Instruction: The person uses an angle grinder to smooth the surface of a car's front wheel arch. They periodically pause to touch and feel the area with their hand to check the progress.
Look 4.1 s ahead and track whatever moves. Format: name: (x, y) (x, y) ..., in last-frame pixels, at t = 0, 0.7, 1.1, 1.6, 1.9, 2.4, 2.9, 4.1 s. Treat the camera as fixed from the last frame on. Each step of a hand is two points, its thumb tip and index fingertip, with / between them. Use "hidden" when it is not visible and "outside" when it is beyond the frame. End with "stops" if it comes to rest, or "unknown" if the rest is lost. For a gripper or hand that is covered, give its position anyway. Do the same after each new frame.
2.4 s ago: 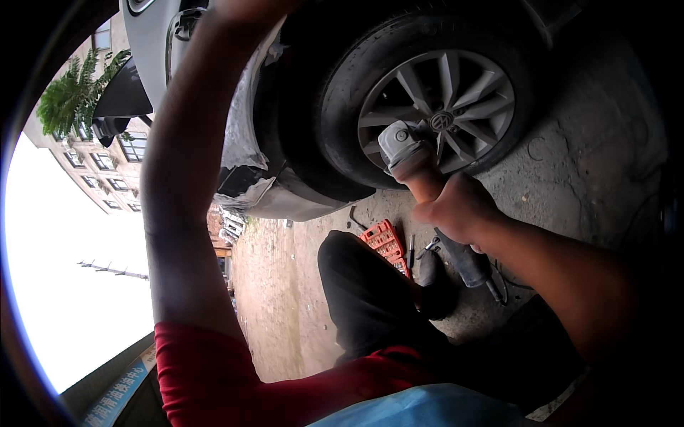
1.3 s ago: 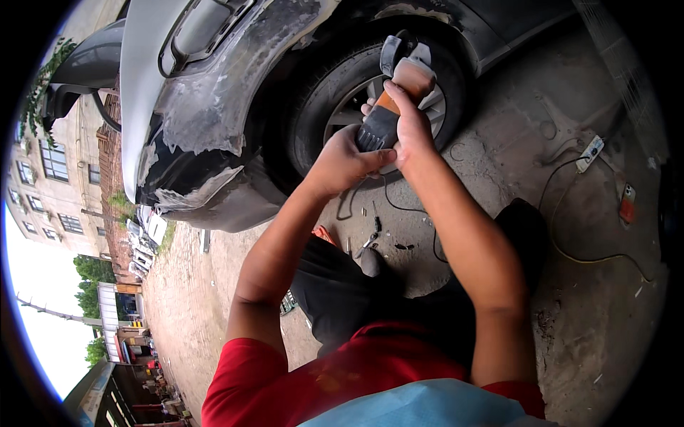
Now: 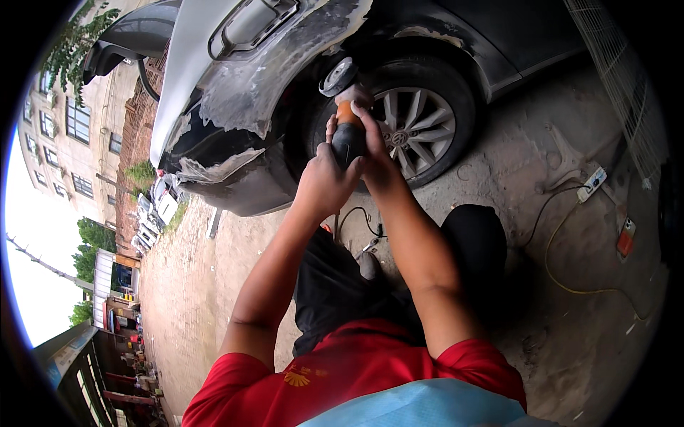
orange and grey angle grinder: (348, 113) (398, 132) (421, 138) (434, 140) (434, 140) (432, 145) (435, 149) (439, 152)
left hand: (361, 160)/(334, 157) (401, 216)/(393, 182) (366, 193)/(342, 158) (238, 126)/(207, 121) (213, 155)/(193, 167) (260, 166)/(234, 170) (291, 157)/(260, 152) (265, 157)/(235, 154)
right hand: (355, 103)/(336, 116) (381, 144)/(380, 137) (409, 142)/(409, 144) (428, 125)/(426, 137) (428, 126)/(427, 139) (425, 129)/(424, 143) (430, 129)/(427, 144) (435, 131)/(432, 148)

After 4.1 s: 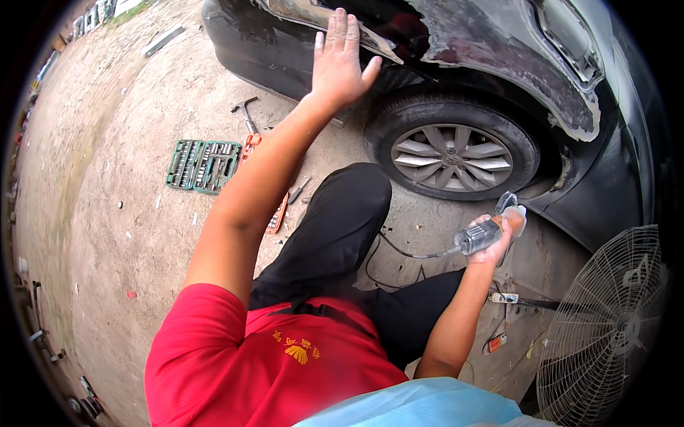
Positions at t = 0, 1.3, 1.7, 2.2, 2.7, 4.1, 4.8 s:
orange and grey angle grinder: (494, 228) (485, 225) (486, 232) (485, 227) (488, 227) (471, 224) (471, 220)
left hand: (381, 62)/(356, 18) (442, 74)/(453, 28) outside outside (430, 19)/outside outside (453, 24)/outside
right hand: (508, 218)/(490, 218) (498, 213)/(481, 214) (498, 221)/(482, 223) (497, 217)/(480, 218) (503, 218)/(488, 217) (484, 211)/(472, 215) (482, 208)/(476, 212)

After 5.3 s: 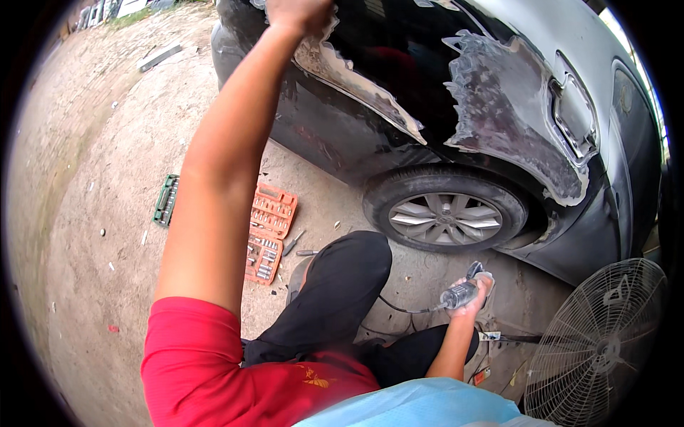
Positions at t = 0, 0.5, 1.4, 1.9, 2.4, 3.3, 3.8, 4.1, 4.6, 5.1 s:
left hand: outside (369, 9)/outside (360, 5)/outside outside outside (505, 102)/(500, 40) (510, 119)/(531, 73) (452, 12)/outside (505, 159)/(535, 126) (519, 171)/(543, 136)
right hand: (482, 277)/(474, 282) (484, 279)/(473, 280) (482, 278)/(472, 280) (484, 281)/(474, 281) (487, 283)/(477, 283) (490, 280)/(480, 278) (493, 284)/(480, 281) stops

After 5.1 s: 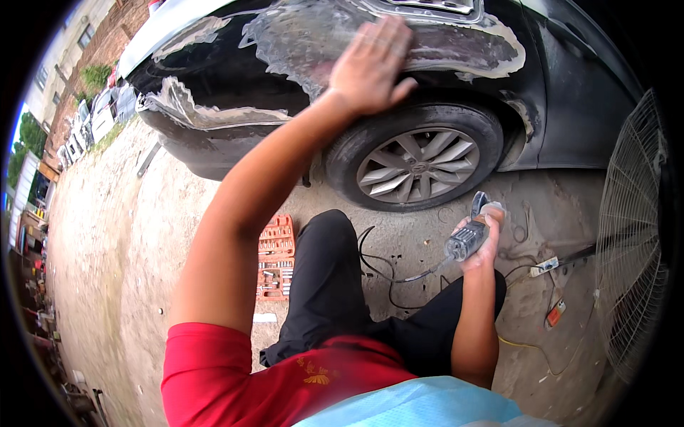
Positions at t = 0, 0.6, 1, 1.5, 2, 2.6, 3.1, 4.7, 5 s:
orange and grey angle grinder: (477, 227) (479, 225) (476, 224) (465, 227) (445, 234) (424, 242) (426, 247) (436, 247) (436, 247)
left hand: (412, 78)/(403, 27) (353, 95)/(312, 57) (404, 189)/(397, 162) (434, 247)/(433, 234) (423, 237)/(435, 261) (409, 266)/(407, 254) (413, 266)/(407, 253) (518, 125)/(515, 120) (520, 127)/(514, 120)
right hand: (489, 214)/(472, 219) (491, 211)/(476, 215) (490, 207)/(477, 210) (472, 209)/(463, 212) (451, 218)/(435, 226) (427, 293)/(441, 279) (446, 308)/(456, 287) (503, 265)/(503, 258) (493, 258)/(493, 252)

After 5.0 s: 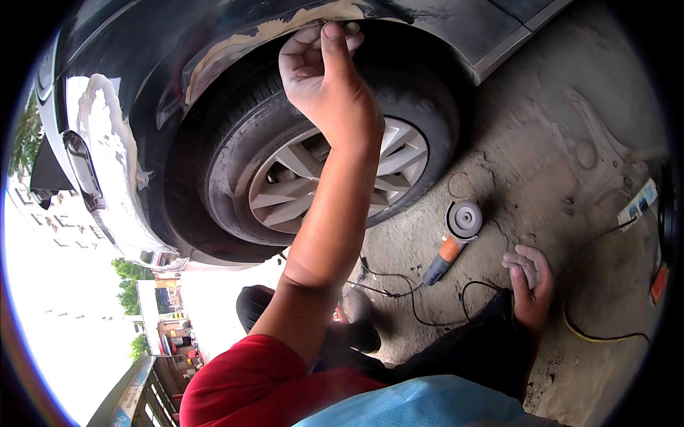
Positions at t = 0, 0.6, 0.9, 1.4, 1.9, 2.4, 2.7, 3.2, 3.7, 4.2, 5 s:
orange and grey angle grinder: (450, 249) (450, 249) (450, 249) (450, 249) (450, 249) (450, 249) (449, 245) (460, 251) (496, 178) (479, 140) (434, 132)
left hand: (335, 27)/(321, 28) (318, 25)/(320, 30) (327, 49)/(337, 43) (338, 48)/(342, 54) (323, 35)/(326, 32) (419, 167)/(421, 162) (446, 282)/(432, 258) (445, 296)/(449, 288) (443, 247)/(444, 243) (424, 226)/(422, 225) (420, 212)/(423, 206)
right hand: (514, 268)/(520, 248) (515, 258)/(518, 239) (515, 259)/(519, 240) (513, 259)/(515, 241) (511, 260)/(513, 240) (509, 268)/(513, 253) (500, 274)/(502, 266) (458, 262)/(450, 262) (461, 195)/(468, 162) (433, 153)/(441, 133) (397, 151)/(417, 130)

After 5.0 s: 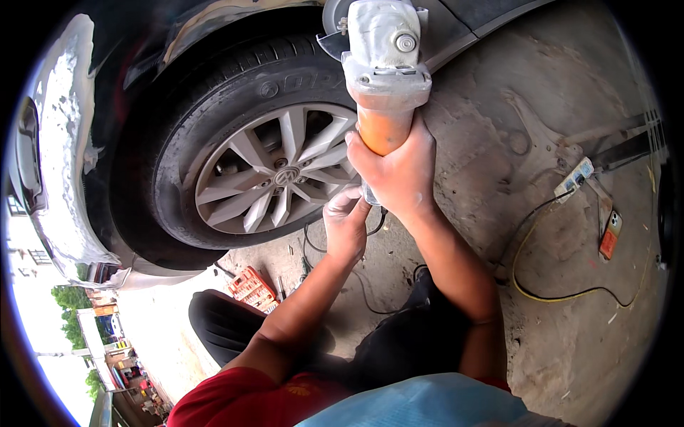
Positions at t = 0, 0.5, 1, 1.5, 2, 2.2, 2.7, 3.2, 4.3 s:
orange and grey angle grinder: (385, 120) (374, 117) (374, 119) (399, 130) (375, 127) (368, 129) (375, 126) (405, 150) (351, 140)
left hand: (371, 197)/(373, 191) (365, 188)/(369, 182) (363, 194)/(365, 188) (365, 212)/(365, 210) (359, 216)/(360, 212) (359, 222)/(359, 218) (359, 223)/(360, 221) (354, 231)/(355, 230) (343, 253)/(342, 252)
right hand: (357, 133)/(375, 115) (344, 129)/(374, 103) (343, 134)/(368, 112) (357, 142)/(382, 124) (345, 146)/(359, 133) (339, 150)/(352, 136) (337, 147)/(352, 135) (383, 153)/(380, 140) (323, 156)/(323, 147)

